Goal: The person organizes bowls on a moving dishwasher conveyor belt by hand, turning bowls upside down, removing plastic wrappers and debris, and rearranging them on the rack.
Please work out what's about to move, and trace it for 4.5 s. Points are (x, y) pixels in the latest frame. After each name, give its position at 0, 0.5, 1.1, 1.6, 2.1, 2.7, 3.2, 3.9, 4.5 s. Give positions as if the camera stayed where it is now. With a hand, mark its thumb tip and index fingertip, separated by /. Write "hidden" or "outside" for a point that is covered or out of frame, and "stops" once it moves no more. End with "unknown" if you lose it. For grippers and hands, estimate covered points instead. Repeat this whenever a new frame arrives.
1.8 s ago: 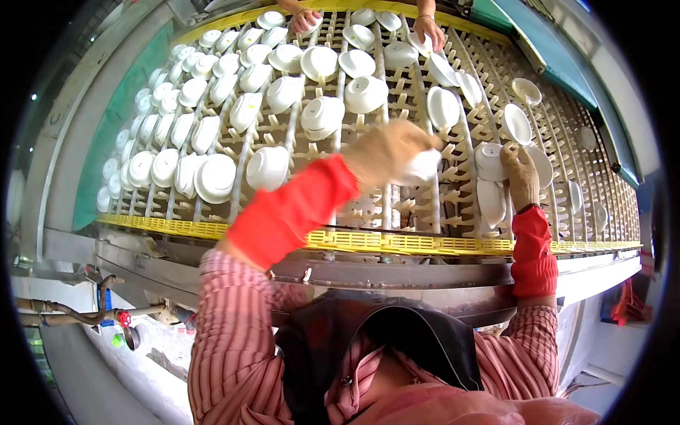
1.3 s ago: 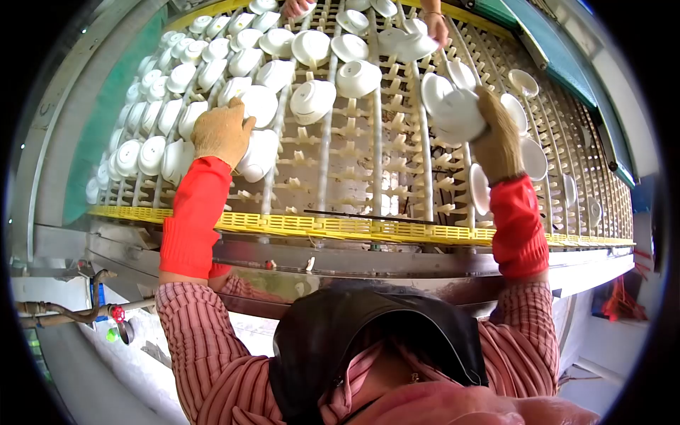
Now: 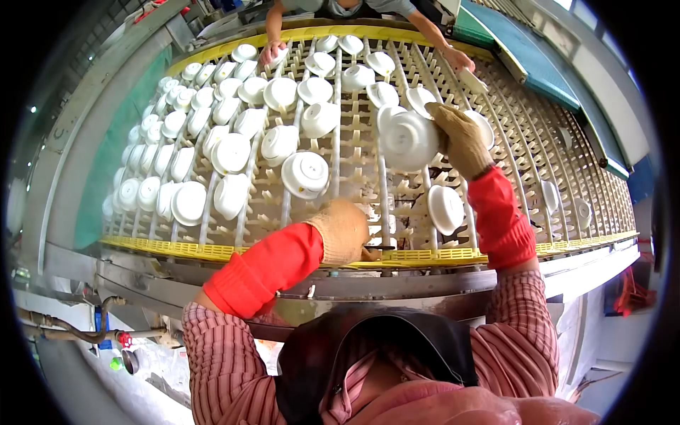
white bowl: (409, 140) (375, 153) (375, 153) (396, 159) (370, 166) (369, 167) stops
white bowl: (479, 130) (472, 123) (412, 199) (410, 195) (410, 195) (410, 195) (410, 195) (416, 183) hidden
white bowl: (549, 195) (549, 195) (549, 195) hidden hidden (486, 116) (442, 161) stops
black chopstick: (380, 248) (384, 251) (322, 173) hidden hidden hidden hidden hidden hidden
left hand: (371, 258)/(347, 241) (360, 253)/(352, 247) (319, 152)/(330, 147) (405, 171)/(403, 140) (400, 131)/(385, 125) (392, 90)/(384, 95) (379, 153)/(368, 141) (435, 209)/(437, 167) (465, 220)/(471, 192)
right hand: (441, 111)/(429, 109) (459, 131)/(466, 131) (447, 145)/(441, 134) (523, 183)/(538, 173) (535, 182)/(545, 164) (490, 122)/(493, 100) (558, 196)/(565, 178) (564, 203)/(571, 197) (569, 205)/(574, 202)

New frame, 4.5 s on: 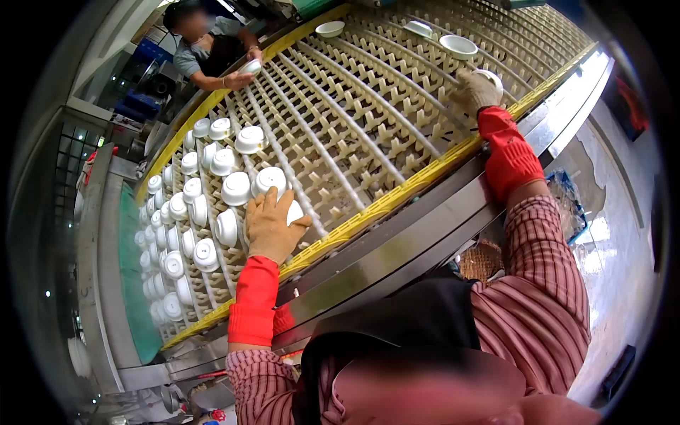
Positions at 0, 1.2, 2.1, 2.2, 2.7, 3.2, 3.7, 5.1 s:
white bowl: (458, 46) (322, 102) (302, 151) stops
left hand: (302, 219)/(290, 194) (313, 196)/(296, 200) (308, 190)/(295, 205) (309, 190)/(295, 206) (306, 195)/(291, 206) (306, 194)/(296, 204) (322, 175)/(310, 185) (363, 154)/(345, 161)
right hand: (453, 93)/(460, 82) (316, 84)/(316, 92) (479, 68)/(479, 69) (479, 68)/(480, 69) (481, 68)/(481, 72) (482, 64)/(481, 69) (485, 71)/(478, 70) (498, 77)/(486, 69)

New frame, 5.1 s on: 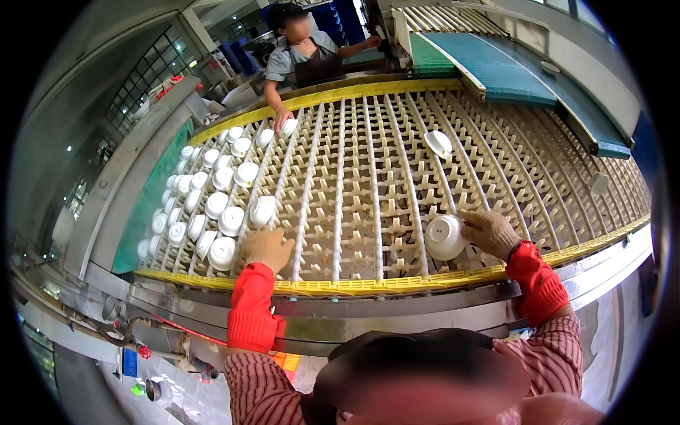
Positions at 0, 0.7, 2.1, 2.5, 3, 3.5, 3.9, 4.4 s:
small white cup: (599, 184) (599, 184) (599, 184) (599, 184) (599, 184) (599, 184) (599, 181) (582, 174)
left hand: (290, 241)/(278, 238) (292, 241)/(287, 242) (332, 231)/(319, 227) (339, 231)/(326, 227) (351, 231)/(339, 229) (358, 229)/(345, 218) (365, 231)/(359, 224) (473, 230)/(465, 211)
right hand: (465, 231)/(462, 215) (471, 236)/(466, 217) (498, 229)/(488, 216) (507, 229)/(497, 213) (514, 228)/(504, 216) (550, 182)/(554, 175) (592, 172)/(602, 183) (580, 167)/(577, 167)

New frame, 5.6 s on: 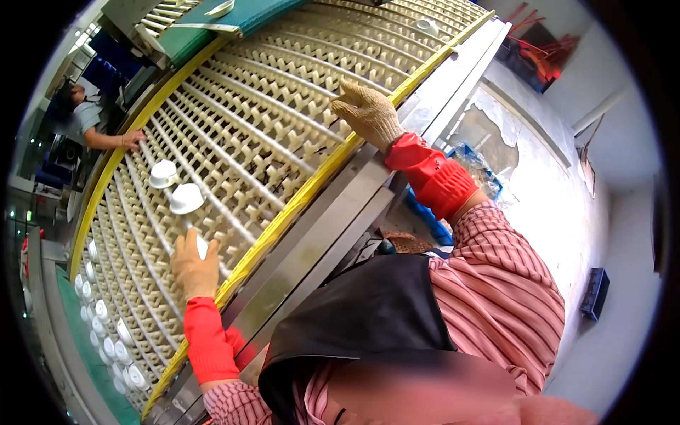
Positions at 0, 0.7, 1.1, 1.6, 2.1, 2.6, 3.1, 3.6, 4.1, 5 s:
white bowl: (199, 248) (194, 251) (197, 248) (195, 237) (195, 249) (196, 262) stops
white bowl with residue: hidden (294, 43) (294, 43) (294, 43) (294, 43) (294, 43) (291, 43) (299, 41) (287, 133) (314, 93)
left hand: (211, 246)/(192, 231) (204, 240)/(186, 236) (205, 238)/(190, 237) (202, 229)/(191, 241) (202, 216)/(190, 228) (240, 174)/(221, 169) (213, 185)/(191, 185) (223, 164)/(206, 169) (289, 130)/(272, 134) (322, 89)/(310, 85)
right hand: (337, 104)/(347, 96) (454, 46)/(459, 46) (450, 47)/(452, 46) (353, 49)/(342, 43) (278, 109)/(281, 109) (331, 82)/(330, 89) (293, 50)/(292, 32) (300, 36)/(300, 32) (294, 129)/(288, 120) (329, 100)/(329, 97)

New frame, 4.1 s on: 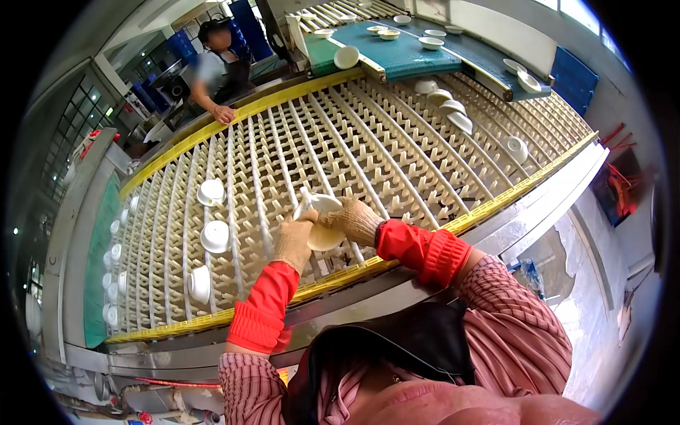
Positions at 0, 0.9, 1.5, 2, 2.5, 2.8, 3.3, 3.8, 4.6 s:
white bowl with residue: (321, 222) (360, 195) (369, 194) (371, 190) (373, 185) (359, 185) (437, 175) (403, 173) (345, 183)
clear plastic wrapper: (310, 200) hidden hidden hidden (380, 189) (418, 154) (405, 173) (393, 192) (378, 204)
left hand: (322, 222)/(309, 215) (365, 197)/(357, 187) (380, 188)/(368, 192) (411, 175)/(395, 171) (365, 173)/(360, 164) (344, 175)/(340, 158) (426, 174)/(432, 151) (395, 169)/(395, 151) (343, 174)/(342, 173)
right hand: (323, 226)/(326, 210) (372, 209)/(376, 203) (375, 236)/(381, 233) (372, 215)/(369, 232) (385, 203)/(390, 214) (399, 168)/(406, 167) (393, 197)/(382, 191) (399, 209)/(398, 204) (392, 216)/(395, 223)

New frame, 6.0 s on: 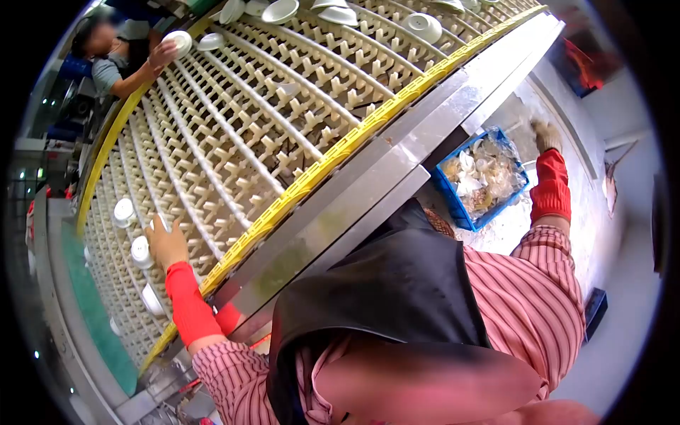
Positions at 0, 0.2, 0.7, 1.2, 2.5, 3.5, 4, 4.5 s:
white bowl: hidden hidden hidden hidden (220, 104) (223, 85) stops
white bowl: hidden hidden hidden outside outside (298, 7) (233, 94) (253, 117)
left hand: (174, 222)/(155, 215) (184, 216)/(166, 211) (272, 160)/(255, 142) (233, 169)/(217, 159) (232, 169)/(218, 160) (235, 164)/(222, 156) (230, 165)/(219, 157) (228, 168)/(219, 158)
right hand: (530, 124)/(541, 130) (528, 118)/(538, 123) (316, 82)/(290, 50) (282, 48)/(268, 27) (256, 53)/(241, 47) (294, 27)/(306, 17) (223, 67)/(228, 78) (308, 9)/outside

